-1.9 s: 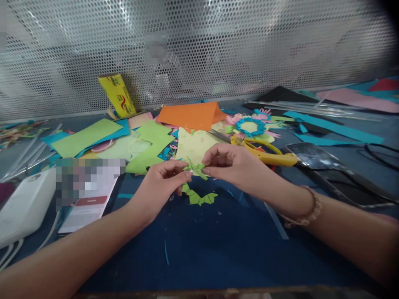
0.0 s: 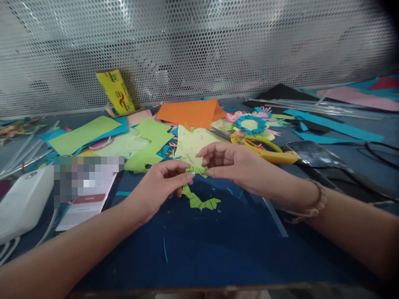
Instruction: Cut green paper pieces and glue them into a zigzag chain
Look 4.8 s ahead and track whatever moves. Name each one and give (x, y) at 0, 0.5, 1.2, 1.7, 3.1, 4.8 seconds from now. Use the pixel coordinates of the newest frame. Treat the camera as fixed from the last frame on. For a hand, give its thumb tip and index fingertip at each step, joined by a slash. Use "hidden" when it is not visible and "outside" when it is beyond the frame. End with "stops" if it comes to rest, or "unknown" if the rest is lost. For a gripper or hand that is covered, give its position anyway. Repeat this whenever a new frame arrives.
green zigzag paper chain: (196, 194) (196, 195) (196, 197) (196, 194) (199, 194) (195, 180)
yellow hot glue gun: (266, 151) (266, 151) (266, 151) (266, 151) (266, 151) (250, 133)
left hand: (197, 174)/(193, 171) (198, 175)/(194, 173) (198, 176)/(196, 174) (195, 172)/(191, 178) (196, 169)/(194, 170) (187, 170)/(182, 178)
right hand: (205, 172)/(198, 159) (207, 173)/(207, 158) (208, 175)/(205, 160) (206, 174)/(205, 158) (206, 168)/(207, 156) (232, 152)/(230, 144)

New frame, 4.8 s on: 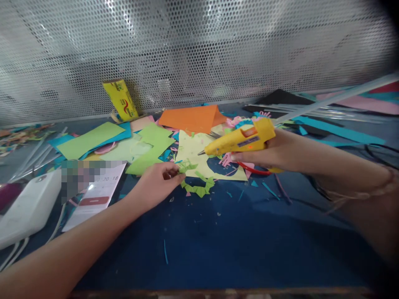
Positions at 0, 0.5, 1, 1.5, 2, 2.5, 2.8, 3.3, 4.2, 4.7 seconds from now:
green zigzag paper chain: (195, 184) (200, 188) (199, 197) (197, 203) (194, 205) (189, 208) (190, 208) (190, 208) (183, 173) (171, 171)
yellow hot glue gun: (246, 139) (223, 149) (224, 150) (226, 151) (228, 153) (234, 164) (232, 164) (231, 163) (272, 148) (280, 149)
left hand: (187, 174)/(182, 182) (191, 176)/(192, 180) (198, 176)/(197, 179) (197, 180)/(196, 186) (185, 184)/(191, 185) (183, 183)/(184, 190) (183, 185)/(186, 190) (184, 184)/(185, 191) (173, 156)/(172, 158) (158, 150)/(161, 156)
right hand: (231, 156)/(228, 149) (202, 174)/(201, 165) (204, 169)/(208, 168) (207, 169)/(209, 168) (215, 170)/(216, 167) (222, 179)/(216, 173) (223, 176)/(228, 177) (221, 174)/(222, 173) (284, 145)/(266, 140) (222, 159)/(211, 162)

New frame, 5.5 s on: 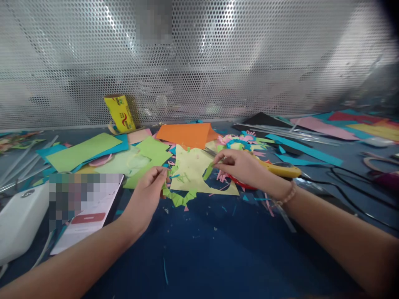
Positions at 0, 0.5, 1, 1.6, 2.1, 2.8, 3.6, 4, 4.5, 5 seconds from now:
green zigzag paper chain: (178, 194) (187, 205) (186, 205) (186, 207) (187, 213) (185, 213) (189, 211) (189, 212) (189, 212) (184, 214)
small folded green paper piece: (208, 172) (205, 173) (204, 189) (204, 190) (208, 184) (198, 181) (195, 186) (195, 186) (196, 186) hidden
left hand: (168, 171)/(169, 178) (183, 180)/(183, 188) (182, 180)/(181, 187) (183, 180)/(182, 188) (189, 187)/(185, 192) (187, 188)/(187, 186) (188, 188)/(191, 183) (187, 188)/(191, 184) (194, 186)/(192, 185) (193, 187)/(191, 190)
right hand: (215, 166)/(216, 165) (206, 174)/(211, 176) (208, 189)/(203, 187) (209, 190)/(205, 192) (207, 187)/(203, 173) (200, 183)/(199, 179) (197, 189)/(202, 185) (198, 188)/(202, 184) (200, 187)/(203, 184) (198, 190)/(200, 189)

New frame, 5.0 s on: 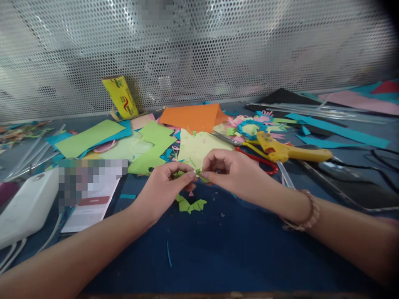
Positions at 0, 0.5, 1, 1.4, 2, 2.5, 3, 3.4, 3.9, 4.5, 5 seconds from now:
green zigzag paper chain: (188, 199) (187, 199) (191, 200) (193, 202) (195, 192) (193, 193) (190, 189) (191, 189) (188, 186) stops
left hand: (198, 172)/(195, 175) (198, 168)/(195, 174) (197, 172)/(194, 172) (200, 174)/(200, 174) (193, 167)/(194, 167) (191, 167)/(193, 165) (189, 165)/(189, 165) (190, 165)/(188, 164) (184, 163)/(184, 162) stops
right hand: (203, 175)/(206, 173) (203, 174)/(205, 173) (201, 172)/(204, 171) (198, 169)/(202, 172) (199, 166)/(202, 171) (203, 165)/(203, 169) (206, 157)/(201, 159) (198, 173)/(197, 160) (211, 156)/(213, 158) (205, 164)/(207, 168) (217, 147)/(219, 150)

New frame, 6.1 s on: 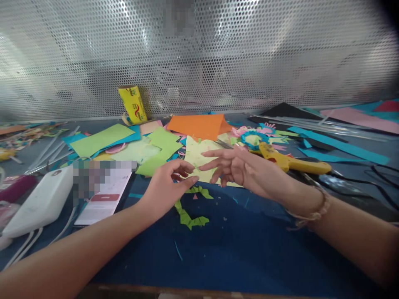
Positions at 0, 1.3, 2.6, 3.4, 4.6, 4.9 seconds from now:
green zigzag paper chain: (187, 211) (187, 211) (187, 211) (189, 213) (198, 206) (199, 206)
left hand: (198, 175)/(194, 172) (174, 157)/(170, 167) (167, 151)/(170, 151) (193, 187)/(193, 189) (202, 188)/(199, 184) (203, 188)/(199, 184)
right hand: (229, 144)/(202, 155) (232, 155)/(237, 160) (239, 150)/(240, 154) (203, 188)/(199, 188) (208, 182)/(207, 186) (208, 181)/(207, 185)

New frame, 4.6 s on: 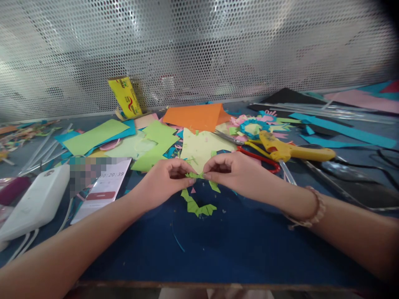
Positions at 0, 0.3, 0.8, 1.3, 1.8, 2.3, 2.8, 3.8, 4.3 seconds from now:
green zigzag paper chain: (195, 200) (196, 200) (195, 183) (196, 205) (194, 203) stops
yellow hot glue gun: (288, 150) (288, 150) (288, 150) (288, 150) (288, 150) (288, 150) (288, 150) (273, 152) (271, 150)
left hand: (199, 181)/(196, 177) (200, 182)/(195, 178) (191, 173)/(190, 163) (195, 189)/(196, 183) (173, 154)/(176, 150) (193, 167)/(191, 153) (185, 161)/(184, 168) (145, 144)/(152, 139) (156, 151)/(150, 149)
right hand: (205, 175)/(205, 179) (205, 174)/(205, 179) (208, 168)/(204, 166) (235, 141)/(234, 145) (239, 136)/(228, 132) (227, 156)/(210, 142) (213, 174)/(195, 158) (256, 129)/(249, 133) (252, 135)/(249, 139)

